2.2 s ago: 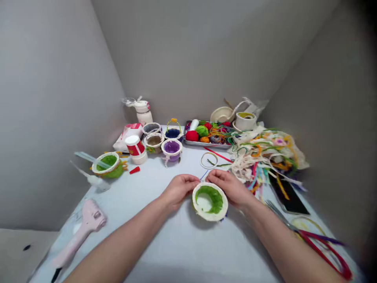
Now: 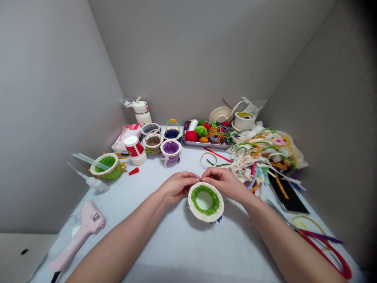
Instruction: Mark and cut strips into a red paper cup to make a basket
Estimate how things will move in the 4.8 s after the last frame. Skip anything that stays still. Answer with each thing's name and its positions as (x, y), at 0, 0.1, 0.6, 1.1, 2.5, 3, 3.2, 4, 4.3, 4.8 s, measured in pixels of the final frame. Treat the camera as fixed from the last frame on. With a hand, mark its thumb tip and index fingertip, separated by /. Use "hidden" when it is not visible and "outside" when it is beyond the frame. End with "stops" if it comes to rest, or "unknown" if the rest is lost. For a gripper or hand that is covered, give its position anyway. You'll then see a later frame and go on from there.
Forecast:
right hand: (201, 179)/(202, 183) (202, 180)/(202, 184) (203, 178)/(203, 184) (199, 179)/(200, 182) (201, 179)/(203, 181) (201, 182)/(204, 184) (201, 181)/(204, 184) (201, 185)/(205, 180) (202, 184)/(205, 176) (207, 178)/(206, 173)

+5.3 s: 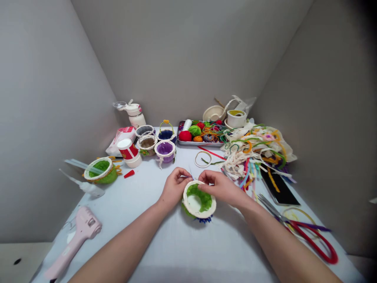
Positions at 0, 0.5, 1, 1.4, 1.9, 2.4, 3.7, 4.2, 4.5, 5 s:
green yarn basket with blue bow: (199, 200) (200, 192) (203, 197) (206, 198) (205, 199) (203, 194) stops
left hand: (193, 178)/(188, 176) (203, 201)/(196, 174) (197, 197)/(202, 184) (201, 195)/(204, 189) (199, 185)/(200, 189) (199, 177)/(198, 181) (205, 181)/(202, 182) (204, 187)/(199, 182) (197, 183)/(201, 183) (196, 179)/(197, 182)
right hand: (197, 187)/(200, 185) (208, 191)/(207, 192) (203, 177)/(200, 178) (207, 177)/(207, 180) (208, 179)/(209, 182) (213, 179)/(211, 184) (209, 180)/(210, 186) (207, 191)/(208, 196) (207, 175)/(203, 179) (203, 179)/(199, 180)

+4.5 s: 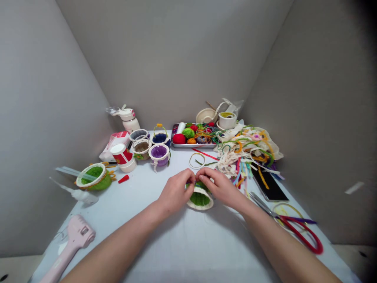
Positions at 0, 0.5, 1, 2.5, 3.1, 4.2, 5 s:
green yarn basket with blue bow: (199, 196) (197, 196) (196, 197) (186, 183) stops
left hand: (190, 184)/(193, 184) (189, 180)/(190, 183) (189, 181)/(191, 181) (178, 173)/(178, 176) (183, 202)/(175, 165) (178, 176)/(186, 176) (184, 183)/(186, 176)
right hand: (199, 176)/(196, 180) (196, 180)/(192, 182) (197, 180)/(195, 182) (201, 176)/(194, 174) (200, 196)/(190, 175) (197, 186)/(193, 172) (203, 180)/(203, 185)

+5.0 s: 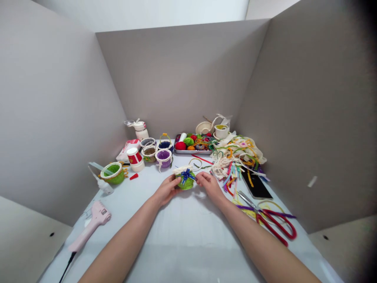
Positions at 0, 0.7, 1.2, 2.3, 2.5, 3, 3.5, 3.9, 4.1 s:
left hand: (182, 177)/(184, 173) (180, 175)/(183, 173) (180, 175)/(185, 173) (178, 171)/(173, 179) (177, 170)/(173, 178) (182, 180)/(186, 180) (181, 179)/(184, 180) (178, 178)/(184, 176) (180, 179)/(183, 180)
right hand: (196, 175)/(197, 180) (191, 183)/(195, 190) (192, 181)/(191, 172) (194, 170)/(194, 168) (194, 166)/(194, 165) (185, 182)/(185, 182) (185, 181)/(186, 182) (190, 183)/(189, 180) (190, 183)/(188, 181)

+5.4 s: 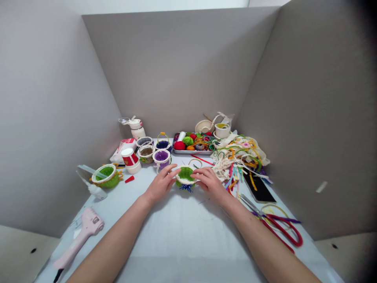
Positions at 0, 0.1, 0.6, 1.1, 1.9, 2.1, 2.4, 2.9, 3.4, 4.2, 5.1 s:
left hand: (173, 179)/(180, 171) (167, 175)/(172, 170) (179, 169)/(174, 181) (180, 164)/(174, 175) (179, 183)/(173, 165) (182, 180)/(177, 163) (181, 177)/(183, 174) (179, 175)/(176, 180) (175, 173)/(177, 176) (185, 179)/(187, 176) (182, 184)/(184, 185)
right hand: (197, 180)/(190, 177) (200, 177)/(192, 173) (190, 167)/(191, 170) (192, 164)/(191, 168) (195, 183)/(191, 174) (198, 178)/(194, 169) (198, 175)/(192, 169) (198, 174)/(192, 168) (197, 176)/(193, 171) (200, 175)/(194, 172) (200, 176)/(196, 174)

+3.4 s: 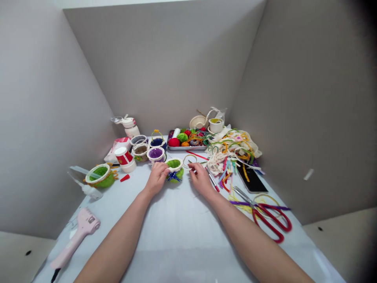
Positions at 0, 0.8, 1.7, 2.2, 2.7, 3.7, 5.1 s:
green yarn basket with blue bow: (174, 171) (184, 173) (180, 176) (183, 175) (181, 174) (182, 175) (177, 174)
left hand: (169, 169)/(171, 172) (179, 174)/(181, 172) (178, 180)/(179, 181) (185, 164)/(187, 166) (170, 170)/(172, 169) (167, 168)/(176, 169) (178, 177)/(175, 167)
right hand: (192, 171)/(187, 166) (194, 170)/(189, 168) (195, 171)/(190, 169) (193, 175)/(187, 169) (195, 178)/(191, 176) (190, 172)/(188, 163) (185, 174)/(183, 166)

